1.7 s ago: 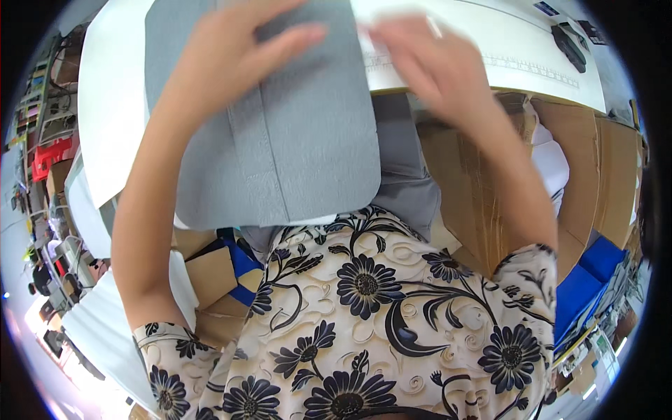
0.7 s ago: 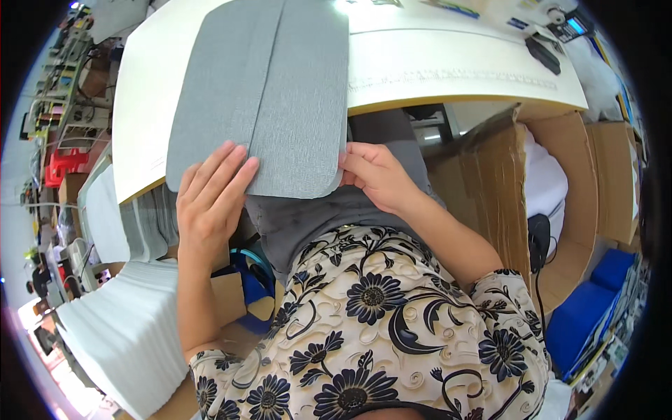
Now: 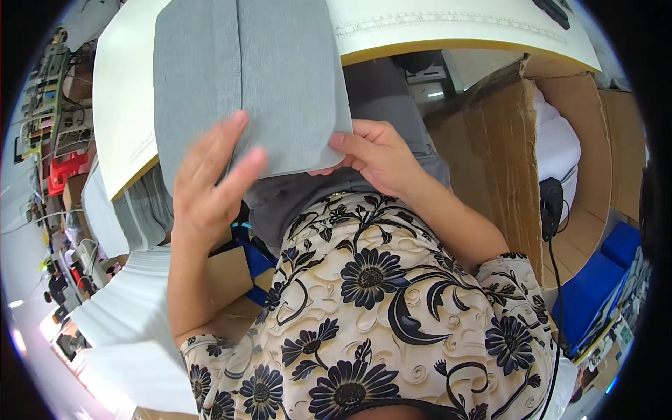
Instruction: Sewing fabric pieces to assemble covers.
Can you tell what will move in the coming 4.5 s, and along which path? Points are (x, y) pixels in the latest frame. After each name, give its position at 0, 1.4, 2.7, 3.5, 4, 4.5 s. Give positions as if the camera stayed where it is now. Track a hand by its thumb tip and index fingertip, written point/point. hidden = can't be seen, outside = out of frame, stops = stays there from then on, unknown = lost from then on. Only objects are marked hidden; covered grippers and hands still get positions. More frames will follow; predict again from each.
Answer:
gray layered fabric cover panel: (248, 79) (237, 41) (237, 54) (218, 58) (225, 39) (202, 27)
white foam sheet: hidden (139, 390) (141, 395) (141, 395) (98, 385) (91, 239)
left hand: (233, 170)/(258, 135) (307, 123)/(312, 92) (281, 132)/(272, 127) (274, 143)/(274, 124) (294, 119)/(296, 99) (299, 97)/(299, 63)
right hand: (331, 136)/(309, 136) (165, 343)/(168, 325) (378, 109)/(364, 99) (233, 260)/(205, 247) (118, 367)/(102, 344) (107, 194)/(109, 179)

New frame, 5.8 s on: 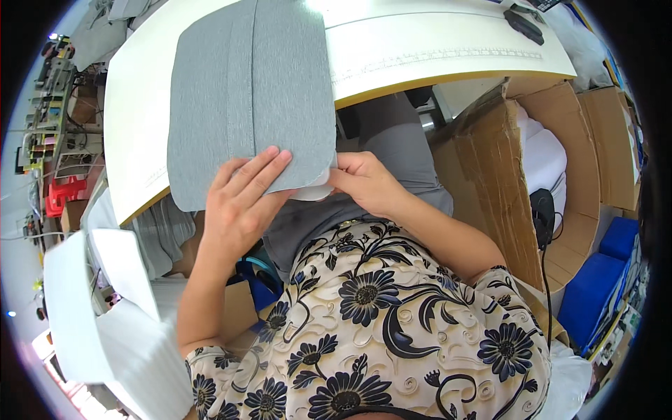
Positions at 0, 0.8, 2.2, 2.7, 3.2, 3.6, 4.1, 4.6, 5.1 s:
gray layered fabric cover panel: (254, 97) (265, 117) (257, 123) (244, 123) (270, 141) (267, 128) (259, 128) stops
white foam sheet: (124, 271) (111, 232) (117, 260) stops
left hand: (283, 192)/(281, 186) (143, 199)/(126, 169) (316, 78)/(291, 51) (296, 50)/(285, 35) (315, 53)/(306, 36) (336, 221)/(344, 157) (304, 211)/(324, 180) (305, 210)/(325, 187) (316, 205)/(325, 190)
right hand: (315, 171)/(301, 172) (361, 180)/(350, 173) (323, 155)/(305, 149) (297, 173)/(291, 186) (334, 172)/(324, 183) (345, 177)/(327, 184) (335, 183)/(324, 189) (337, 182)/(330, 191) (336, 180)/(333, 197)

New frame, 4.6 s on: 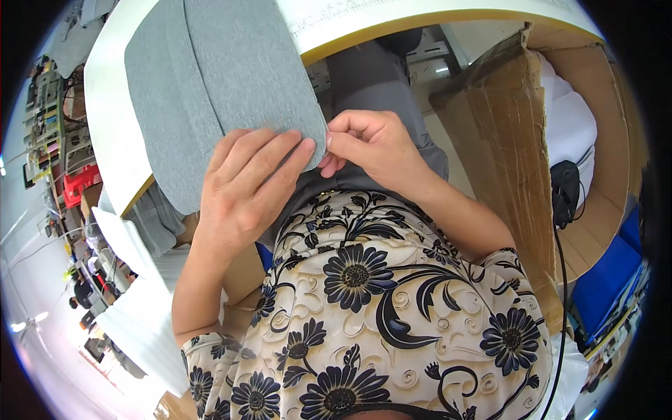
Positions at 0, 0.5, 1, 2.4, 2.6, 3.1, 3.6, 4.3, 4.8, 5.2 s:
gray layered fabric cover panel: (220, 84) (220, 88) (215, 84) (229, 95) (227, 95) (226, 92) (214, 81) (200, 73) (211, 87) (213, 89)
left hand: (288, 174)/(305, 146) (300, 166)/(305, 149) (303, 163)/(306, 151) (269, 23)/(260, 3) (266, 14)/outside (275, 26)/(261, 1) (274, 12)/outside (230, 1)/outside outside (220, 5)/outside
right hand: (323, 137)/(318, 148) (322, 135)/(320, 156) (336, 132)/(326, 117) (375, 204)/(380, 191) (378, 197)/(381, 183) (375, 162)/(380, 152) (362, 148)/(367, 131) (314, 153)/(312, 139) (278, 9)/(274, 7) (292, 12)/(277, 8)

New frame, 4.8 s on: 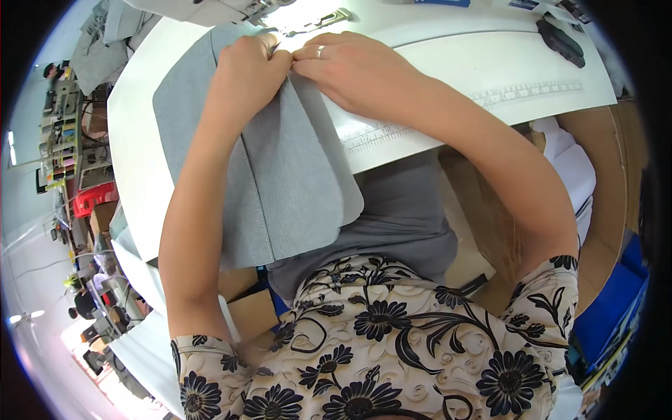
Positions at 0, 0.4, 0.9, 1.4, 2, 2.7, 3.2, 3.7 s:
gray layered fabric cover panel: (252, 147) (255, 151) (258, 153) (269, 156) (264, 140) (258, 143) (255, 143) (260, 132)
left hand: (281, 54)/(276, 42) (264, 68)/(273, 55) (294, 70)/(292, 57) (301, 60)/(301, 44) (331, 218)/(342, 182) (320, 215)/(334, 195) (320, 212)/(333, 197) (322, 179)/(319, 152)
right hand: (318, 79)/(313, 75) (330, 83)/(316, 76) (331, 90)/(323, 84) (338, 82)/(332, 71) (348, 198)/(333, 175) (353, 191)/(345, 210) (358, 199)/(359, 199) (372, 219)/(372, 209)

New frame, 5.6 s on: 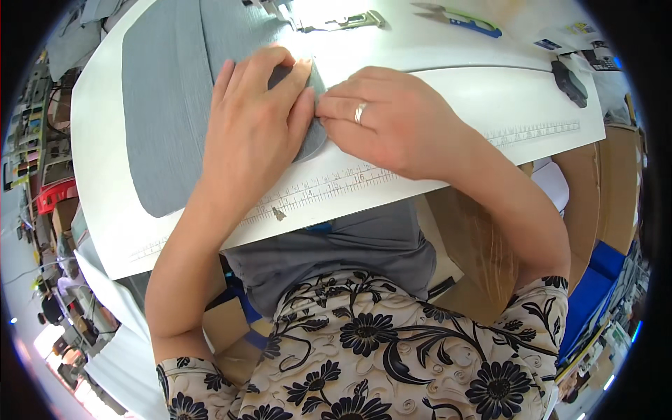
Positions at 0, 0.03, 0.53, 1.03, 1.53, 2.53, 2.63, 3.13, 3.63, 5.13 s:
gray layered fabric cover panel: (210, 89) (211, 87) (206, 66) (201, 76) (201, 80) (164, 74) (155, 76) (172, 78) (193, 137) (243, 168)
left hand: (304, 97)/(305, 69) (304, 94)/(305, 68) (289, 116)/(292, 79) (279, 113)/(299, 90) (277, 108)/(299, 85) (266, 52)/(260, 50) (258, 53)/(261, 48) (275, 63)/(298, 45) (301, 57)/(303, 35) (323, 70)/(286, 41)
right hand: (348, 137)/(349, 128) (347, 133)/(350, 124) (323, 85)/(331, 81) (340, 109)/(325, 102) (339, 93)/(320, 81) (330, 60)/(315, 47) (330, 60)/(307, 45) (346, 66)/(327, 52) (339, 56)/(332, 46) (352, 106)/(347, 101)

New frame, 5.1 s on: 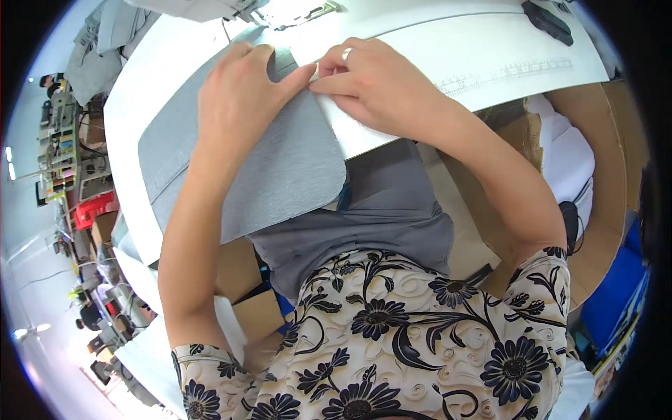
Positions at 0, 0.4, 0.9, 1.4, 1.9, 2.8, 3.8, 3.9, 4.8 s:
gray layered fabric cover panel: (247, 157) (227, 151) (228, 146) (248, 155) (234, 147) (234, 133) (231, 135) stops
left hand: (300, 64)/(266, 48) (259, 63)/(260, 60) (268, 63)/(268, 54) (294, 61)/(290, 54) (313, 171)/(303, 112) (296, 169)/(306, 146) (302, 173)/(305, 159) (301, 173)/(304, 160) (286, 168)/(286, 156)
right hand: (332, 90)/(328, 86) (307, 87)/(293, 87) (306, 86)/(305, 87) (329, 74)/(325, 74) (367, 182)/(356, 175) (326, 165)/(314, 177) (317, 165)/(307, 176) (314, 167)/(306, 176) (344, 173)/(335, 161)

